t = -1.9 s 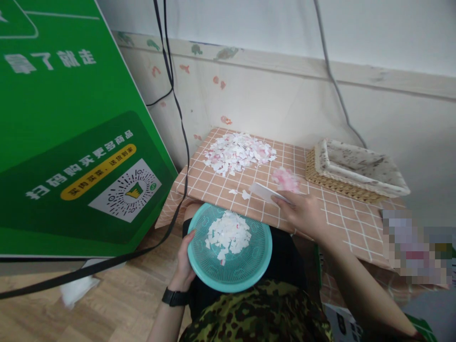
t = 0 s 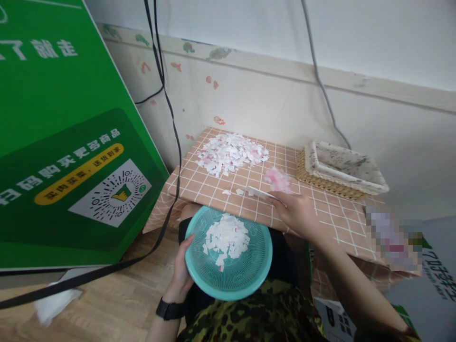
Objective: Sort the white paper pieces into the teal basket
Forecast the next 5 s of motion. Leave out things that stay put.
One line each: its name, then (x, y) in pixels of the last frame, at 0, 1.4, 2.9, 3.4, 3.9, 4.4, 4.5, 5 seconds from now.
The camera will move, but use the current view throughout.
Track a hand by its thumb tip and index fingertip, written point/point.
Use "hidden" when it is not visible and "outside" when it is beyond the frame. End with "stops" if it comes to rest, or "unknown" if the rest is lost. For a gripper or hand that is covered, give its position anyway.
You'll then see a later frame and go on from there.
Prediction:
white scraper card: (259, 193) (254, 192) (260, 196) (267, 200) stops
small white paper scraps: (239, 192) (240, 192) (244, 190) (250, 192) (250, 192) (250, 192) (250, 192) (251, 188)
right hand: (273, 199)/(269, 196) (270, 197)/(261, 193) (271, 205)/(265, 203) (276, 207)/(273, 208) (276, 208)/(274, 210) (276, 208)/(274, 210) (276, 207)/(274, 209) (277, 205)/(274, 205)

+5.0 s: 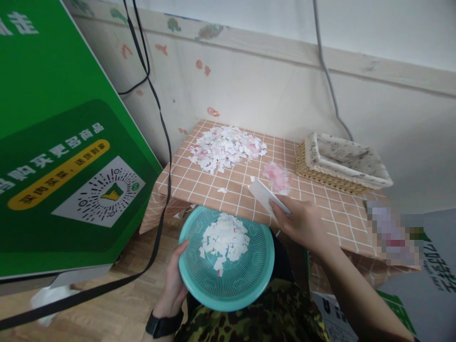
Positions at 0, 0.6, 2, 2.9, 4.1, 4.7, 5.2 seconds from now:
teal plastic basket: (227, 256) (222, 256) (216, 255) (211, 254) (208, 250) stops
white scraper card: (266, 198) (259, 188) (254, 197) (257, 199) (253, 200) stops
small white paper scraps: (249, 187) hidden (211, 184) stops
left hand: (191, 243)/(195, 240) (187, 244)/(192, 240) (180, 243)/(184, 240) (176, 242)/(180, 239) (171, 234)/(175, 232) stops
right hand: (277, 205)/(273, 205) (266, 190)/(264, 192) (259, 195)/(260, 202) (262, 197)/(262, 200) (257, 201)/(258, 207) (256, 205)/(257, 202) (259, 203)/(259, 196)

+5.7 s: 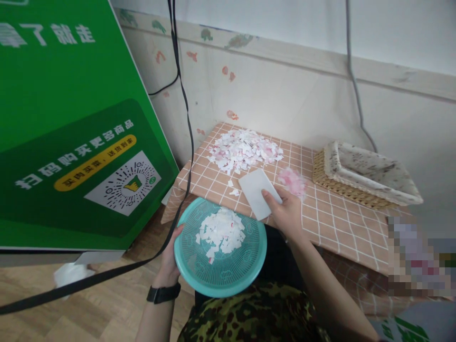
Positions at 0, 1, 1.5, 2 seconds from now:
white scraper card: (259, 193) (245, 186) (244, 190) (243, 191)
small white paper scraps: (231, 183) (227, 196) (228, 198) (228, 201)
right hand: (266, 191)/(262, 188) (253, 183)/(249, 181) (251, 186)/(247, 185) (251, 188)/(246, 187)

